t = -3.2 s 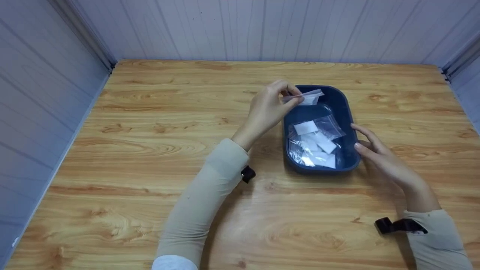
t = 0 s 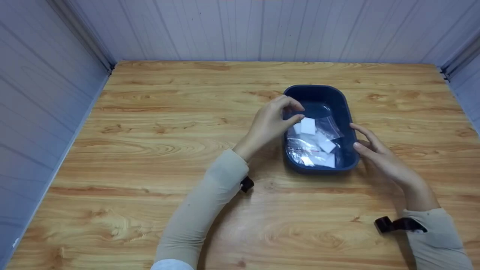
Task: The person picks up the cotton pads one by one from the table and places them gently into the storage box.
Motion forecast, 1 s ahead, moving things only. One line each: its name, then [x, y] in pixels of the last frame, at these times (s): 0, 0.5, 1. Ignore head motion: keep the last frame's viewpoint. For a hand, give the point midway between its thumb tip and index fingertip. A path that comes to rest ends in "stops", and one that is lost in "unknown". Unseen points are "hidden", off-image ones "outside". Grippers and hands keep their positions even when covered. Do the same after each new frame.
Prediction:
left hand: [300, 112] [288, 115] [272, 123]

